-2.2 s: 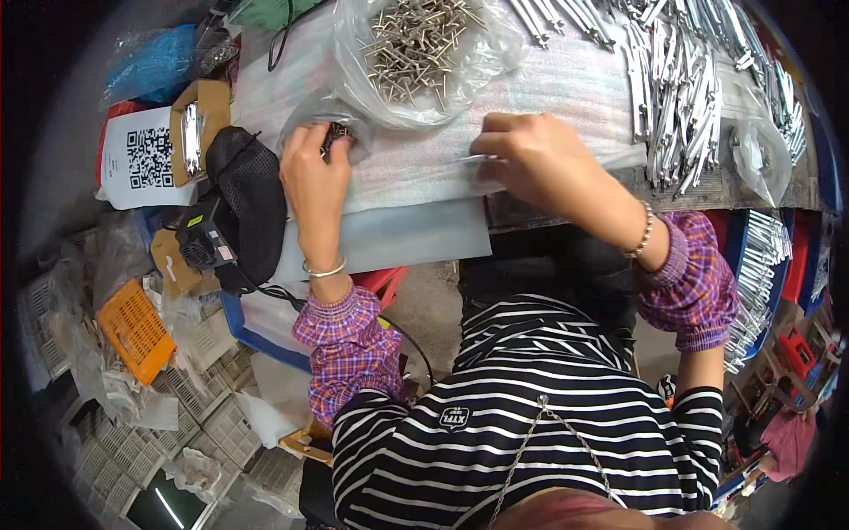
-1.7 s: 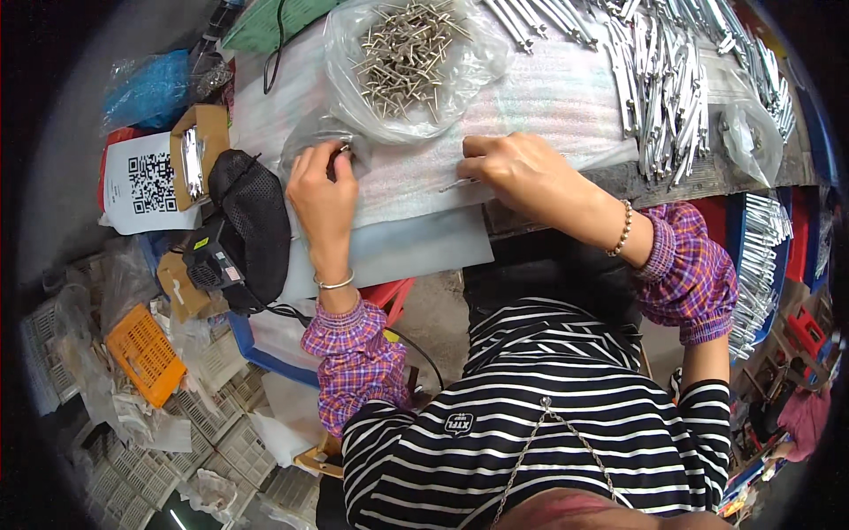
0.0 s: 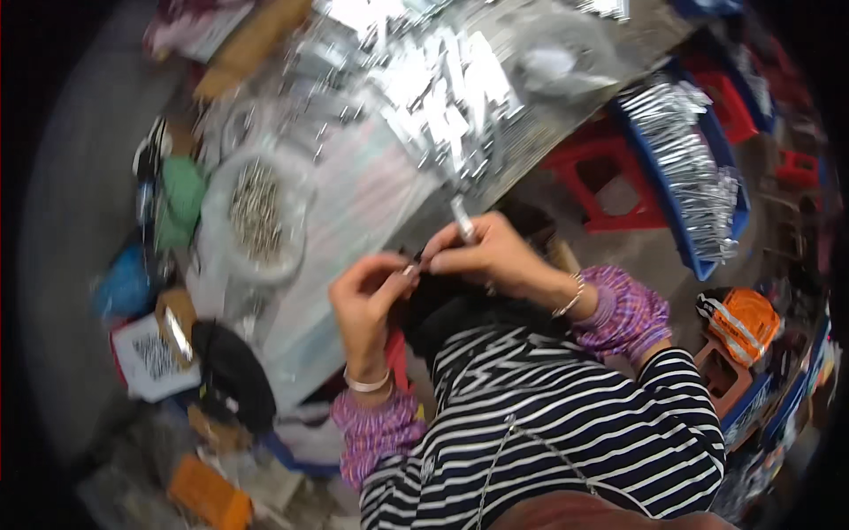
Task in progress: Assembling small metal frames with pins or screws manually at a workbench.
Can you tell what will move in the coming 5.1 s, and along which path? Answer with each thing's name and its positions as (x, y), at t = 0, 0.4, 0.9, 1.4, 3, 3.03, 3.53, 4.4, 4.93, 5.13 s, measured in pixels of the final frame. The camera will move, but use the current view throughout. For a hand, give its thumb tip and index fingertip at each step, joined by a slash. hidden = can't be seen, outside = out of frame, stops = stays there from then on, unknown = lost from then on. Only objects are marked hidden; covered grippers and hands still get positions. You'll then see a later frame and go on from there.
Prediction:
silver metal frame leg: (470, 236) (470, 246) (469, 247) (468, 249) (431, 311) (432, 311) (431, 324) (428, 305) stops
small metal pivot nut: (415, 266) (426, 269) (432, 273) (431, 276) (427, 303) (427, 303) (433, 317) (426, 300) stops
left hand: (403, 277)/(401, 268) (425, 275)/(419, 261) (432, 283)/(426, 269) (426, 281)/(423, 273) (421, 299)/(422, 296) (422, 300)/(422, 296) (427, 313)/(427, 307) (432, 315)/(425, 292) (430, 317)/(419, 299) (431, 314)/(419, 299)
right hand: (434, 269)/(427, 261) (437, 268)/(431, 253) (436, 271)/(431, 255) (434, 273)/(430, 258) (455, 305)/(439, 295) (456, 305)/(441, 296) (457, 316)/(446, 302) (451, 302)/(441, 290) (444, 307)/(439, 295) (442, 306)/(439, 294)

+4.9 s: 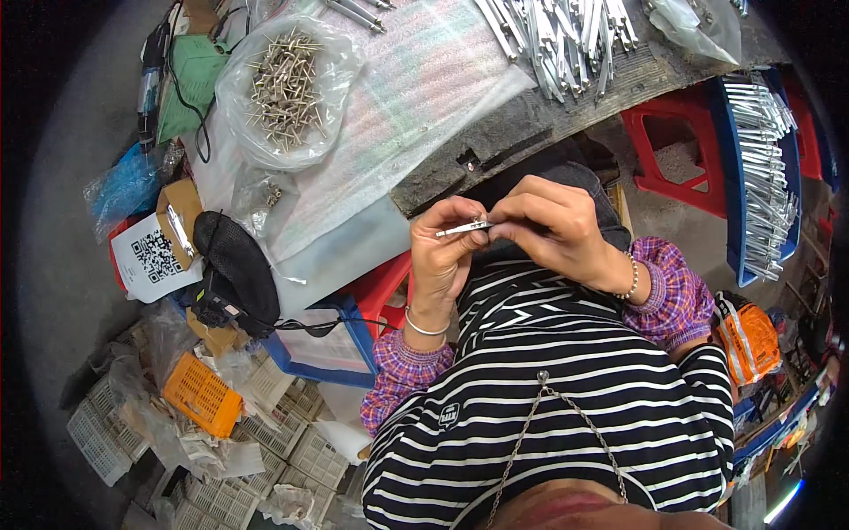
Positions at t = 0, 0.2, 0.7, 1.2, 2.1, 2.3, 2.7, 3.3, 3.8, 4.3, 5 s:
silver metal frame leg: (478, 227) (478, 225) (469, 221) (426, 252) (429, 231) (428, 229) (432, 229) (429, 210) (420, 229) (421, 235) (422, 236)
left hand: (484, 238)/(473, 214) (485, 234)/(473, 213) (481, 223)/(472, 211) (422, 248)/(419, 233) (423, 228)/(423, 216) (423, 225)/(423, 213) (427, 224)/(427, 212) (432, 222)/(429, 201) (440, 230)/(432, 215) stops
right hand: (503, 230)/(503, 215) (500, 228)/(502, 213) (491, 226)/(494, 209) (360, 117)/(334, 118) (343, 90)/(325, 102) (346, 85)/(325, 97) (348, 83)/(332, 93) (448, 222)/(441, 207) (466, 249)/(456, 223) (468, 252)/(453, 232) (466, 252)/(456, 231)

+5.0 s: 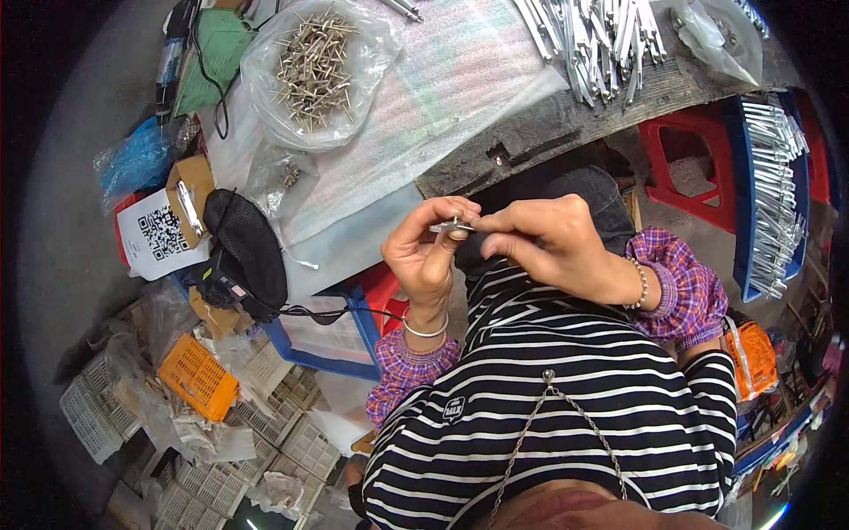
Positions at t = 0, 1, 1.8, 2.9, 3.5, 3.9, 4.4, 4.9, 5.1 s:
silver metal frame leg: (446, 227) (463, 209) (461, 220) (412, 154) (625, 130) (721, 36) (680, 12) (685, 16) (691, 22)
threaded pin with center wheel: (459, 224) (473, 210) (475, 224) hidden hidden hidden hidden hidden hidden
left hand: (462, 225)/(456, 210) (461, 216)/(456, 196) (449, 207)/(444, 199) (420, 152)/(424, 146) (649, 158)/(653, 152) (717, 43)/(713, 35) (700, 31)/(698, 25) (710, 45)/(711, 35) (717, 52)/(717, 41)
right hand: (491, 245)/(483, 223) (502, 230)/(481, 212) (506, 232)/(492, 205) (529, 212)/(512, 194) (640, 148)/(619, 143) (644, 159)/(626, 152) (635, 168)/(622, 167) (645, 175)/(630, 166) (642, 177)/(628, 168)

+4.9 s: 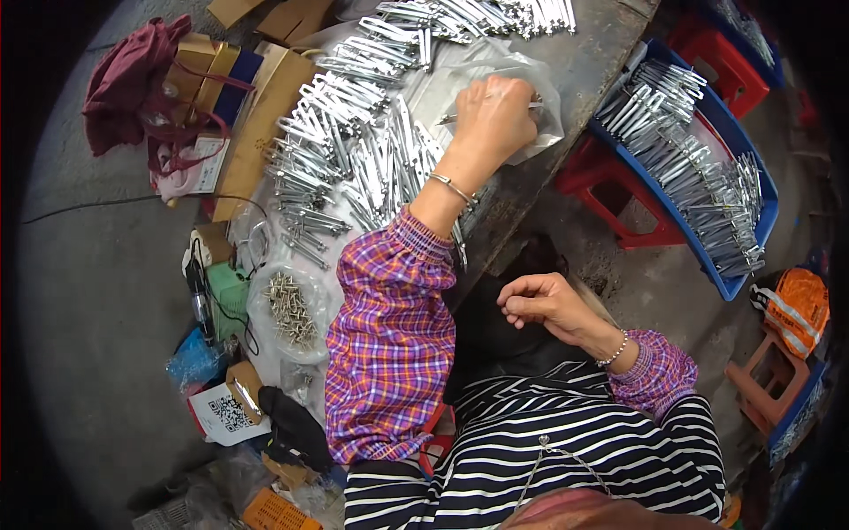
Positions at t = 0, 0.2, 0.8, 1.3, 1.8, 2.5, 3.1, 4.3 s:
silver metal frame leg: (491, 113) (500, 111) (506, 95) (498, 94) (461, 119) (412, 341) (424, 344) (425, 348)
small metal pivot nut: hidden hidden hidden hidden (489, 134) (440, 339) (448, 341) (448, 347)
left hand: (527, 116)/(523, 103) (537, 115)/(531, 102) (547, 107)/(544, 92) (530, 95)/(537, 86) (483, 130)/(487, 112) (437, 343)/(435, 334) (445, 345)/(441, 338) (446, 352)/(441, 340)
right hand: (510, 303)/(500, 301) (510, 305)/(501, 302) (513, 307)/(502, 303) (525, 283)/(517, 274) (516, 285)/(507, 277) (453, 338)/(448, 324) stops

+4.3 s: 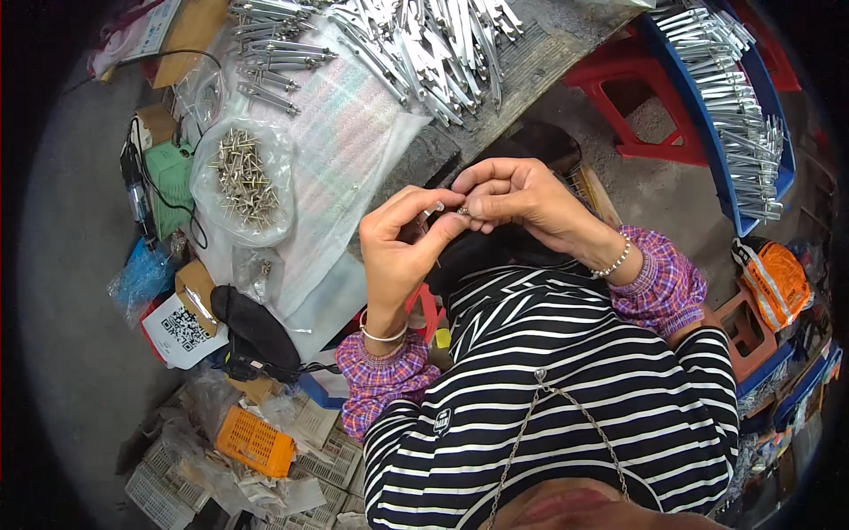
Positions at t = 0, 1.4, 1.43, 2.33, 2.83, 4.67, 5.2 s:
silver metal frame leg: (431, 212) (435, 214) (431, 214) (394, 230) (397, 223) (458, 226) (454, 219)
silver metal frame leg: hidden hidden hidden hidden (499, 8) (503, 228) (502, 244)
small metal pivot nut: (463, 211) (455, 212) (452, 212) (420, 226) (423, 220) (483, 221) (491, 234)
left hand: (460, 219)/(454, 201) (445, 217)/(444, 206) (441, 217)/(440, 206) (417, 230)/(414, 218) (417, 224)/(413, 213) (475, 218)/(472, 209) (487, 237)/(477, 207)
right hand: (475, 203)/(458, 189) (473, 201)/(456, 184) (474, 196)/(456, 179) outside outside (504, 201)/(494, 213) (502, 234)/(485, 227)

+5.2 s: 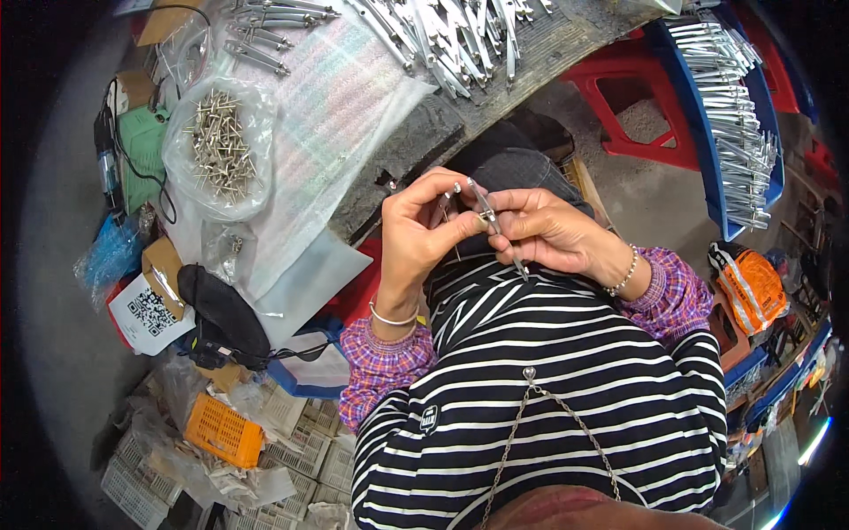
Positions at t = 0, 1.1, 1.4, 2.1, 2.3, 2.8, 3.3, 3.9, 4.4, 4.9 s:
silver metal frame leg: (448, 197) (429, 184) (476, 203) (471, 212) (487, 212) (473, 185) (471, 190) (471, 193) stops
silver metal frame leg: (497, 228) (504, 217) (510, 212) (515, 202) (507, 203) (504, 190) (505, 192) stops
threaded pin with center wheel: (454, 244) (464, 217) (498, 198) (494, 203) (505, 205) (496, 186) (497, 191) (498, 191) (495, 197) (495, 199)
left hand: (483, 219)/(474, 187) (461, 196)/(462, 179) (484, 207)/(486, 190) (479, 214)/(477, 194) (488, 213)/(486, 194) (478, 205)/(468, 180) (474, 201)/(465, 184) (474, 201)/(464, 186) (473, 207)/(462, 192) (473, 208)/(465, 192)
right hand: (499, 217)/(480, 209) (504, 210)/(488, 202) (510, 204)/(491, 196) (515, 197)/(505, 184) (506, 206)/(502, 187) (508, 190)/(498, 170) (501, 198)/(494, 175) (498, 199)/(494, 179) (496, 206)/(494, 186) (490, 212)/(495, 196)

